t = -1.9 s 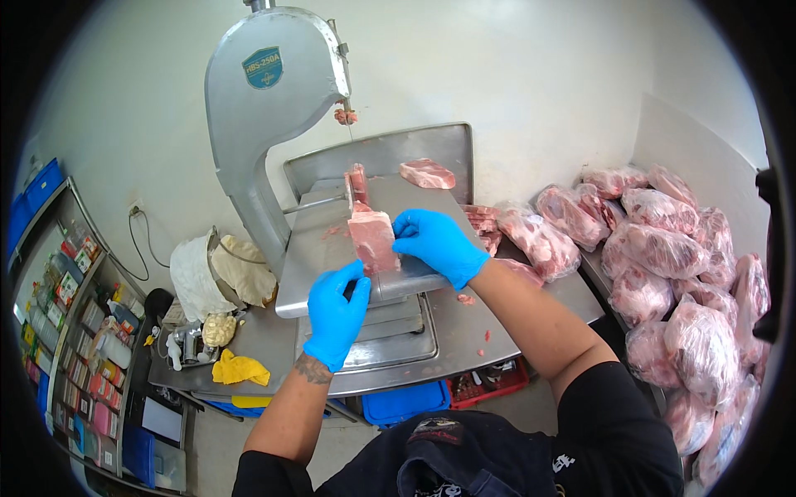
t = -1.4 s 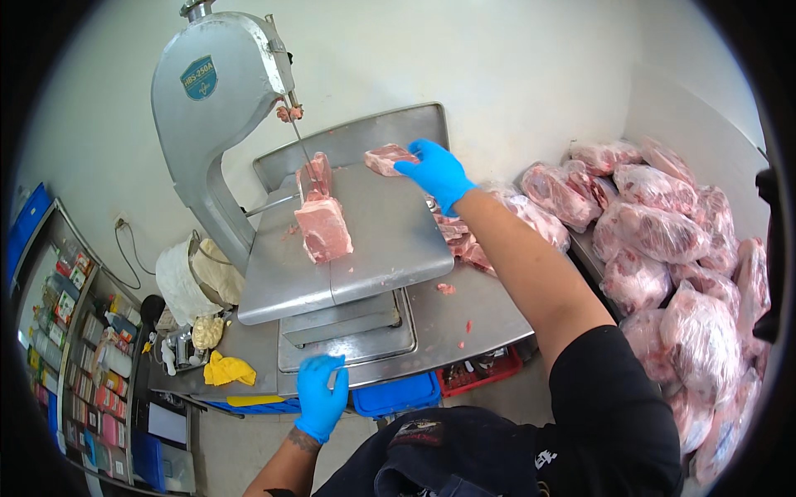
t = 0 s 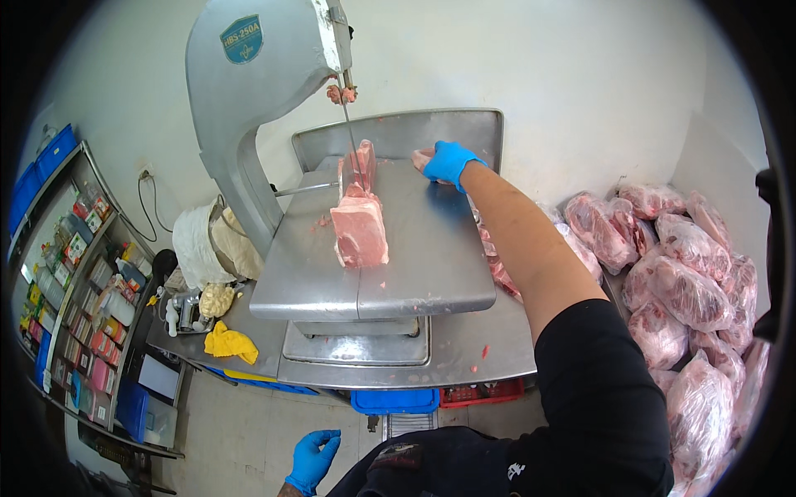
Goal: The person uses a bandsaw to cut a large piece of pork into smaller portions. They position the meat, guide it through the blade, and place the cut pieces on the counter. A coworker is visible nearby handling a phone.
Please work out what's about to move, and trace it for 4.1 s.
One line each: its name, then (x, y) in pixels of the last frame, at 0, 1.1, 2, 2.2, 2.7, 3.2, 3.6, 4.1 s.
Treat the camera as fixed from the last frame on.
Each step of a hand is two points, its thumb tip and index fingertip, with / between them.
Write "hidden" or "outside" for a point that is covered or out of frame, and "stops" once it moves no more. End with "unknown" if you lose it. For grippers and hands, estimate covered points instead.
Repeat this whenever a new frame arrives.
thick pork block with fat edge: (359, 231) (359, 231) (361, 219) (363, 210) (367, 191) (388, 179) stops
broad flat pork steak: (429, 163) (511, 310) (409, 265) (405, 250) (408, 221) (440, 204) (475, 212) (365, 364)
left hand: (338, 440)/(337, 434) (361, 409)/(363, 399) (287, 267)/(279, 242) (285, 266)/(281, 245) (286, 265)/(282, 245) (283, 269)/(281, 248) (278, 273)/(274, 252) (365, 394)/(374, 363)
right hand: (419, 163)/(428, 166) (520, 340)/(525, 311) (415, 274)/(419, 267) (410, 262)/(413, 261) (413, 223)/(414, 226) (446, 202)/(443, 205) (490, 211)/(489, 211) (385, 387)/(382, 334)

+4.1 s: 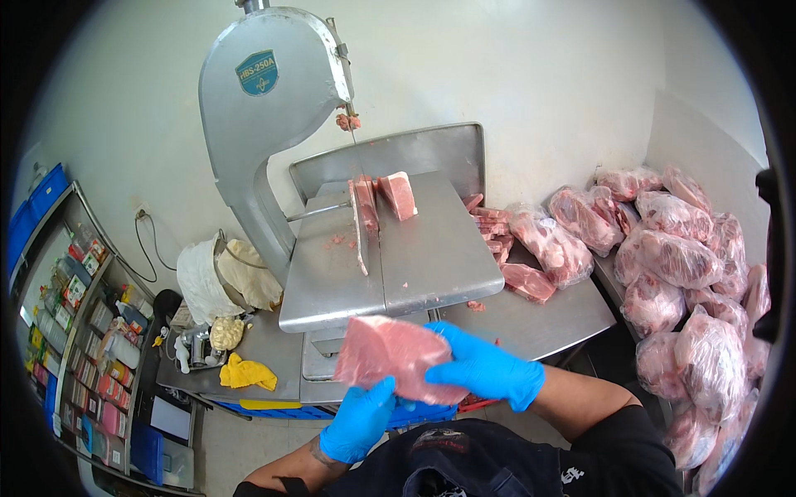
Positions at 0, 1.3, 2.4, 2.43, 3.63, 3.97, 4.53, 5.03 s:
thick pork block with fat edge: (397, 196) (384, 281) (345, 283) (339, 271) (339, 271) (349, 236) (364, 215) (366, 209)
broad flat pork steak: (398, 359) (340, 399) (355, 400) (357, 399) (414, 277) (408, 255) (402, 237) (400, 229)
left hand: (401, 389)/(402, 362) (334, 405)/(329, 376) (351, 402)/(349, 374) (353, 400)/(351, 371) (308, 305)/(299, 291) (307, 295)/(291, 277) stops
right hand: (422, 373)/(409, 330) (405, 267)/(395, 245) (387, 253)/(394, 234) (392, 256)/(400, 239) (412, 302)/(409, 308) (410, 268)/(407, 280) (398, 243)/(393, 255) (396, 234)/(393, 241)

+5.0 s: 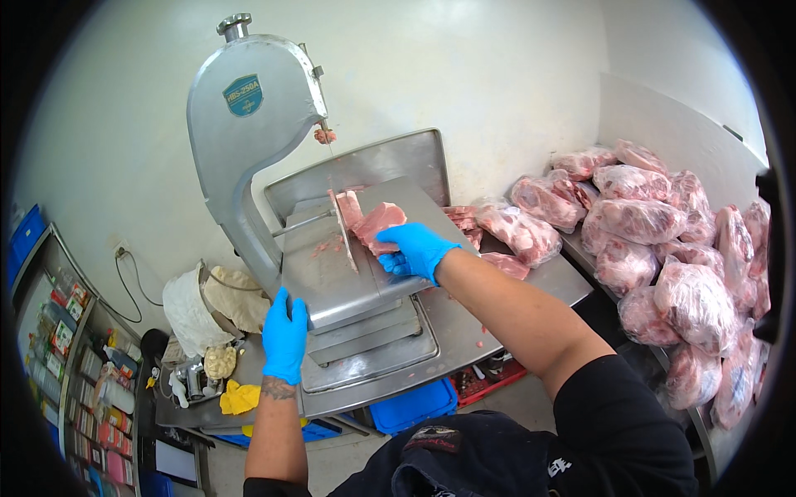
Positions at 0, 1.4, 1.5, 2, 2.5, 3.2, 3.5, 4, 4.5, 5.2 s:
broad flat pork steak: (379, 227) (397, 227) stops
left hand: (298, 302)/(283, 291) (282, 308)/(274, 292) (274, 312)/(269, 295) (244, 340)/(245, 325) (240, 348)/(243, 340) (249, 344)/(251, 337) (252, 344)/(252, 336) (252, 341)/(251, 338) (256, 337)/(254, 334) (257, 334)/(256, 336)
right hand: (376, 233)/(374, 241) (488, 241)/(485, 242) (479, 262)/(476, 262) (426, 278)/(419, 272) (365, 285)/(360, 282) (394, 259)/(385, 253) (446, 212)/(444, 212) (353, 213)/(334, 196) (345, 215)/(324, 202) (348, 213)/(332, 204)

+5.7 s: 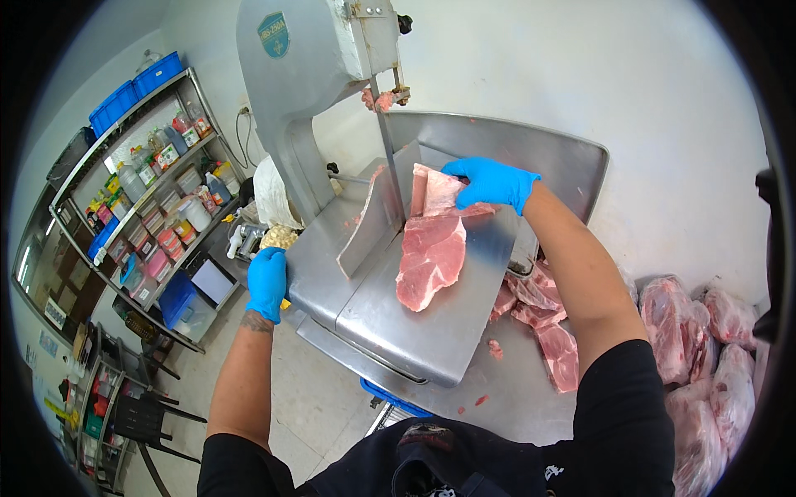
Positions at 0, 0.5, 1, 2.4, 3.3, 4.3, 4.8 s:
thick pork block with fat edge: (438, 193) (460, 228) (535, 349) hidden hidden hidden hidden
broad flat pork steak: (432, 260) (427, 292) (521, 370) hidden hidden hidden hidden
left hand: (277, 256)/(282, 252) (405, 337)/(403, 286) (491, 378)/(513, 356) outside unknown
right hand: (459, 205)/(443, 185) (481, 256)/(479, 228) (526, 387)/(544, 366) outside outside outside outside

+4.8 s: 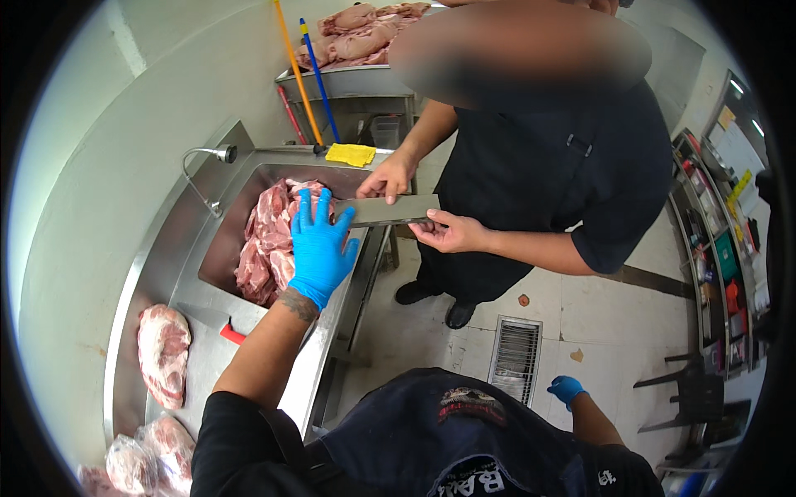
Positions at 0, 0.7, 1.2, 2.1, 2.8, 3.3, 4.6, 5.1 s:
large unwrapped pork leg: (163, 354) (163, 354) (162, 347) (179, 366) (197, 392) (201, 417) (203, 427) (206, 426)
left hand: (352, 239)/(352, 209) (306, 350)/(301, 356) (176, 371)/(154, 364) (165, 367)/(150, 361) (174, 373)/(169, 367) (189, 407)/(189, 402) (223, 452)/(203, 464) (224, 454)/(220, 452)
right hand: (546, 390)/(551, 385) (566, 351)/(567, 344) (514, 331)/(516, 325) (497, 352)/(503, 343) (507, 356)/(511, 349) (474, 331)/(477, 324) (368, 336)/(359, 330) (200, 370)/(201, 357)

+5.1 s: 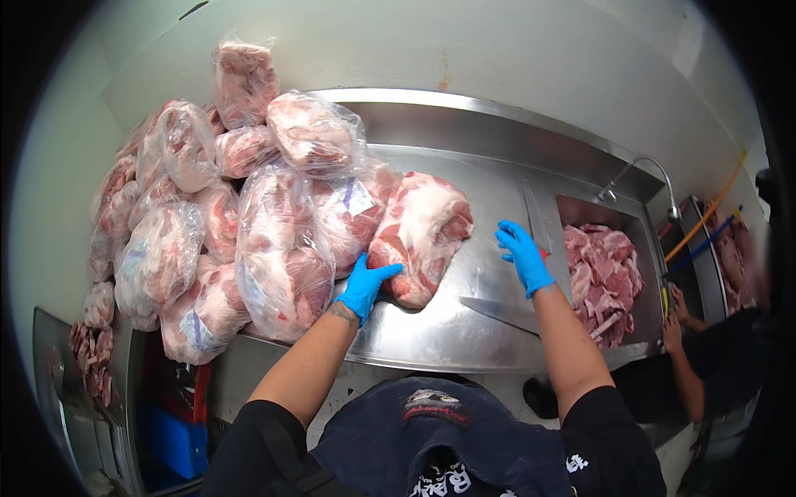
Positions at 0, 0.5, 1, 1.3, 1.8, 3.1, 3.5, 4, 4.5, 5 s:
large unwrapped pork leg: (420, 239) (421, 240) (407, 279) (273, 318) (129, 415) (65, 416) (60, 409) hidden hidden hidden
left hand: (397, 267)/(379, 251) (402, 259)/(391, 250) (382, 343)/(349, 313) (266, 428)/(234, 386) (164, 492)/(142, 470) unknown
right hand: (500, 232)/(500, 225) (457, 182)/(440, 194) (473, 206)/(449, 199) (364, 183)/(334, 198) (114, 314)/(109, 294) (44, 370)/(45, 367) (49, 380)/(50, 366) (61, 363)/(62, 356) (87, 379)/(89, 374) (88, 384)/(90, 378)

